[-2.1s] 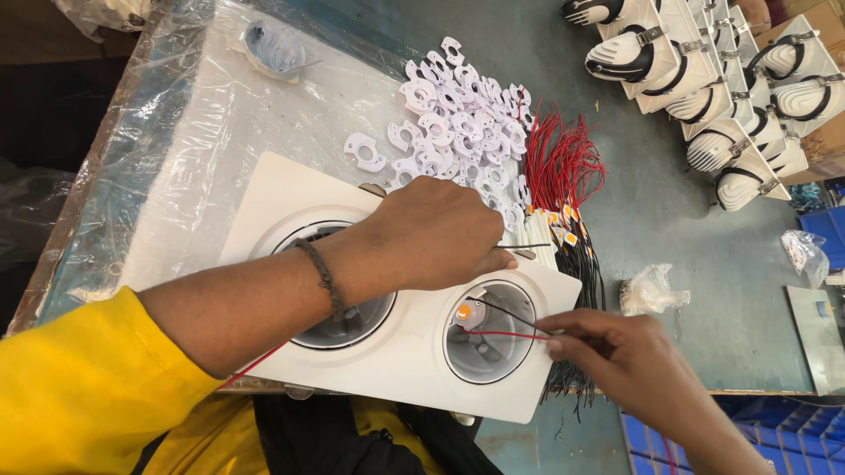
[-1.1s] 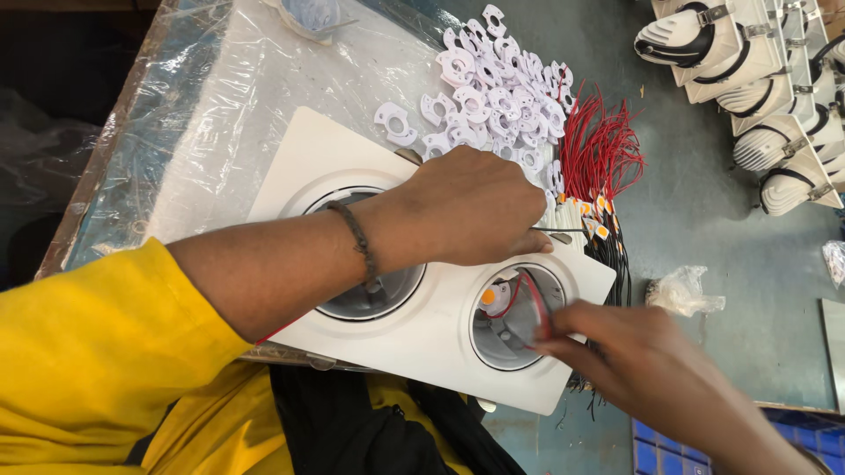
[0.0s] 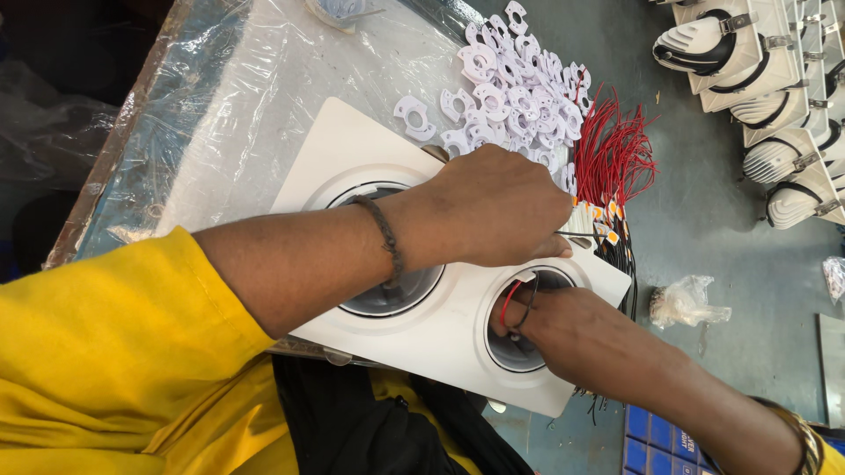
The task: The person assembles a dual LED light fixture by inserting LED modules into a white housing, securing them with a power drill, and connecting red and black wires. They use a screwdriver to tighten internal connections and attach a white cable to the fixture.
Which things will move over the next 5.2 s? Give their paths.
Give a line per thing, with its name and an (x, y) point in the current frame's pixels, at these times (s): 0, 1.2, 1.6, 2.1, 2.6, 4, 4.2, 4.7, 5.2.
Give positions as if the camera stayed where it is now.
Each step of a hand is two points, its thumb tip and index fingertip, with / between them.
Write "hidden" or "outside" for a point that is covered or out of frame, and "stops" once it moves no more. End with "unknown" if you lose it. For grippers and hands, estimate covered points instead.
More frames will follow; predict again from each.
white dual LED light fixture: (449, 270) (450, 270) (450, 268) (450, 267) (450, 264) (416, 202) (412, 200) (409, 197) (506, 191)
red and black LED wire pair: (516, 298) (514, 299) (514, 297) (508, 299) (515, 291) (497, 216) (516, 221) (601, 214) (601, 214)
left hand: (558, 259)/(527, 230) (559, 258)/(523, 229) (560, 258)/(521, 229) (560, 255)/(523, 225) (564, 253)/(520, 221) (560, 200)/(512, 183) (554, 197)/(511, 179) (533, 186)/(507, 165) (565, 271)/(573, 233)
right hand: (534, 330)/(511, 319) (531, 332)/(508, 323) (535, 333)/(510, 325) (530, 330)/(516, 325) (523, 329)/(516, 322) (522, 288)/(515, 274) (539, 295)/(529, 280) (684, 365)/(684, 351) (432, 317)/(433, 306)

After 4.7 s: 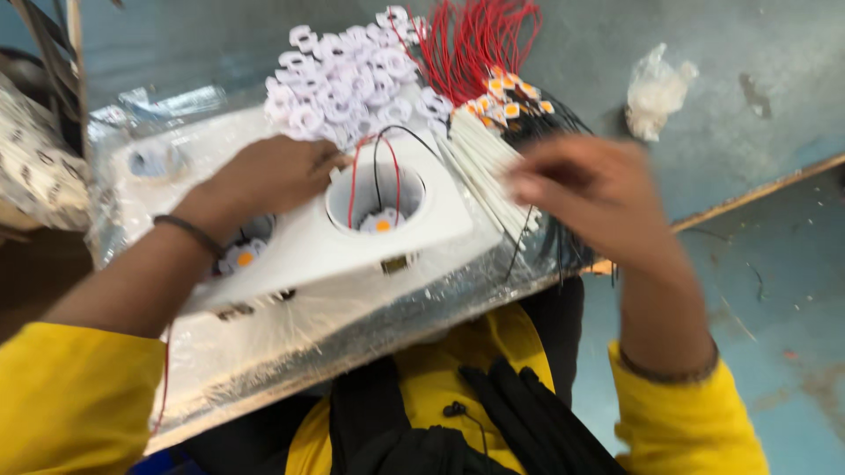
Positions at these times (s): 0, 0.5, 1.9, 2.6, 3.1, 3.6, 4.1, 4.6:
white dual LED light fixture: (310, 240) (294, 194) (316, 202) (316, 202) (316, 202) (316, 202) (316, 202) (343, 209)
yellow-handled screwdriver: hidden hidden hidden hidden (528, 386) (474, 355) (483, 257) (462, 232)
left hand: (339, 166)/(332, 165) (316, 219)/(321, 186) (366, 317)/(356, 297) (376, 339)/(376, 320) (375, 365)/(379, 339) (397, 332)/(392, 316) (454, 279)/(439, 264) (420, 209)/(396, 201)
right hand: (522, 191)/(518, 178) (472, 299)/(471, 289) (430, 299)/(433, 281) (449, 310)/(449, 298) (533, 395)/(509, 376) (478, 370)/(455, 341) (477, 262)/(474, 240) (488, 256)/(468, 236)

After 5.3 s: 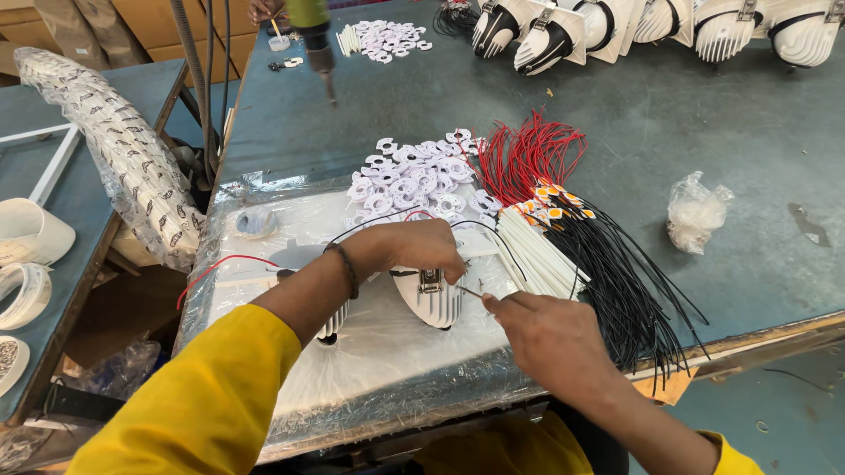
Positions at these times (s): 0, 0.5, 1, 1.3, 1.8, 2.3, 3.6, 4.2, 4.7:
white dual LED light fixture: (389, 273) (405, 280) (419, 278) (414, 277) (399, 269) (390, 255) (377, 283) (370, 297) (372, 306)
yellow-handled screwdriver: (486, 300) (500, 304) (548, 303) (581, 298) (543, 364) (478, 383) (539, 324) hidden hidden
red and black LED wire pair: (456, 219) (456, 219) (456, 219) (456, 219) (456, 219) (456, 219) (456, 219) (436, 244) (452, 281)
left hand: (446, 280)/(431, 273) (466, 277)/(455, 270) (489, 272)/(497, 263) (484, 266)/(494, 253) (484, 255)/(472, 233) (326, 277)/(316, 266) (313, 345)/(320, 310) (325, 364)/(323, 318) (340, 338)/(337, 295)
right hand: (507, 323)/(489, 302) (487, 312)/(483, 295) (539, 314)/(536, 293) (594, 319)/(591, 294) (554, 386)/(549, 356) (487, 399)/(479, 382) (542, 346)/(534, 332) (422, 295)/(414, 285) (481, 282)/(478, 282)

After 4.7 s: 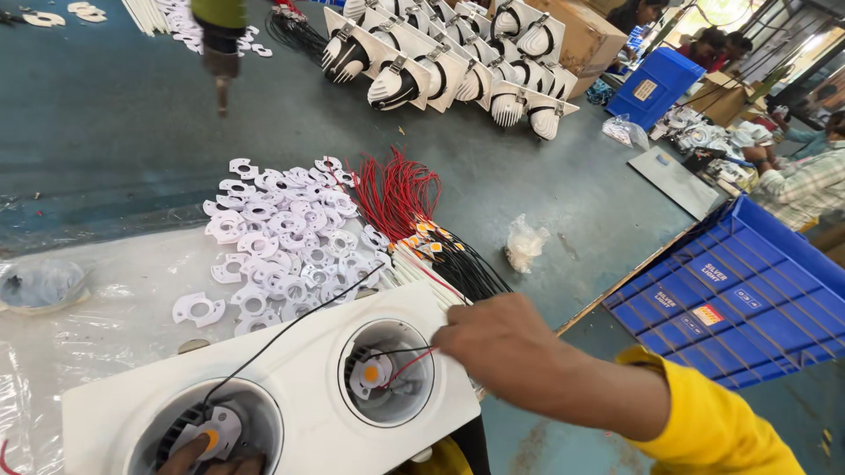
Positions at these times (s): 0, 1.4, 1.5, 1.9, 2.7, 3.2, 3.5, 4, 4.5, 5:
white dual LED light fixture: (291, 402) (308, 405) (305, 405) (305, 420) (305, 424) (297, 431) (290, 432) (276, 434) (279, 433) (265, 432)
red and black LED wire pair: (412, 355) (485, 330) (507, 341) (411, 373) (435, 330) (374, 371) (411, 374) (401, 372) (401, 372) (381, 356)
left hand: (255, 466)/(245, 406) (254, 472)/(251, 453) (252, 474)/(249, 453) outside/(248, 470) outside/(246, 473) outside outside outside outside outside
right hand: (461, 356)/(453, 355) (404, 368)/(400, 362) (410, 374)/(402, 362) (448, 366)/(430, 357) (496, 311)/(490, 299) (417, 376)/(378, 381) (475, 378)/(438, 378) (458, 376)/(457, 368) (454, 361)/(423, 385) (387, 397)/(379, 389)

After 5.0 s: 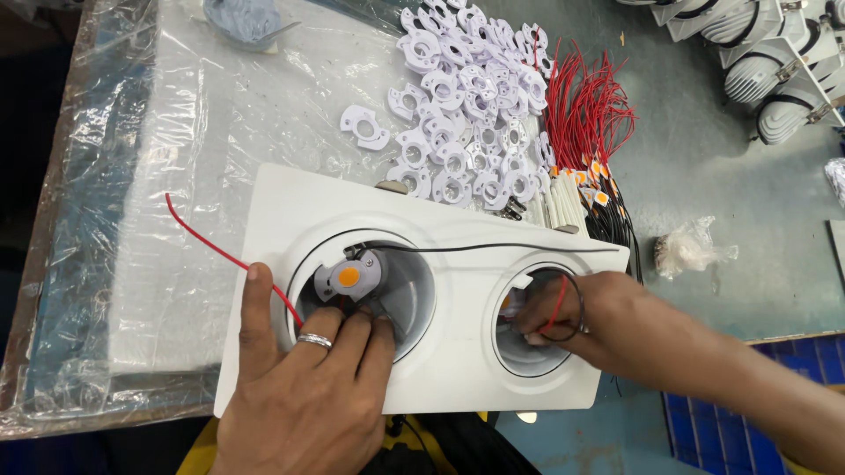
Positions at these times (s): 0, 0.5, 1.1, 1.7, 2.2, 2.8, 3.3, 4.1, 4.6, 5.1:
white dual LED light fixture: (429, 298) (428, 297) (421, 296) (424, 295) (423, 296) (423, 294) (421, 291) (430, 285) (457, 271) (470, 271)
red and black LED wire pair: (565, 301) (542, 283) (523, 293) (517, 293) (516, 295) (518, 296) (518, 290) (531, 284) (533, 250) (530, 260)
left hand: (369, 353)/(374, 323) (361, 353)/(369, 328) (359, 356)/(366, 330) (348, 372)/(366, 334) (348, 371)/(367, 332) (345, 372)/(363, 330) (347, 362)/(363, 335) (356, 362)/(358, 326) (365, 318)/(354, 306) (373, 328)/(388, 288)
right hand: (542, 340)/(531, 325) (543, 327)/(515, 315) (536, 324)/(507, 312) (532, 327)/(513, 320) (532, 326)/(513, 319) (534, 331)/(518, 329) (535, 327)/(515, 318) (541, 335)/(514, 327) (540, 307)/(524, 297) (540, 315)/(525, 304)

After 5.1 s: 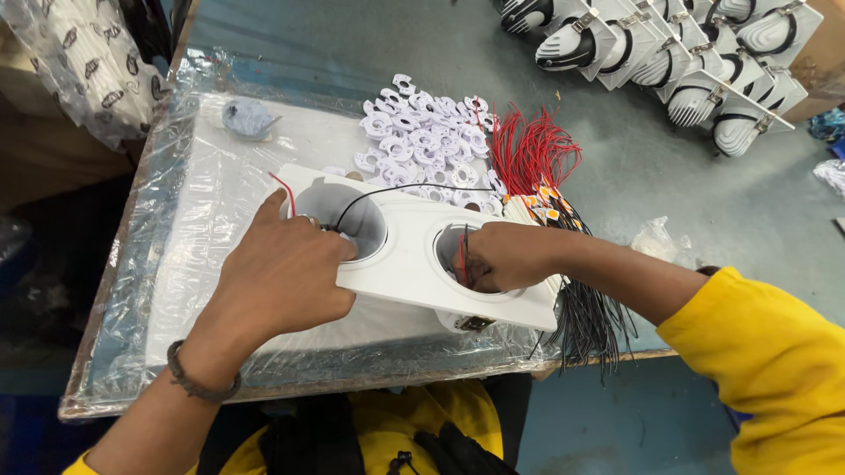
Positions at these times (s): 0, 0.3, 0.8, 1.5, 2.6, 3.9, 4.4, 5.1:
white dual LED light fixture: (407, 257) (412, 257) (410, 249) (396, 239) (384, 237) (391, 236) (420, 233) (450, 243)
red and black LED wire pair: (466, 251) (472, 257) (467, 238) (454, 228) (445, 232) (450, 226) (488, 220) (527, 234)
left hand: (324, 291)/(341, 271) (326, 293)/(346, 274) (500, 336)/(528, 290) (481, 309)/(516, 282) (474, 307)/(505, 282) (475, 309)/(502, 282) (475, 312)/(507, 280) (496, 316)/(538, 270)
right hand: (483, 293)/(472, 288) (487, 297)/(471, 292) (477, 268)/(477, 265) (476, 262)/(462, 265) (463, 270)/(448, 267) (458, 265)/(446, 267) (474, 252)/(474, 240) (524, 300)/(535, 271)

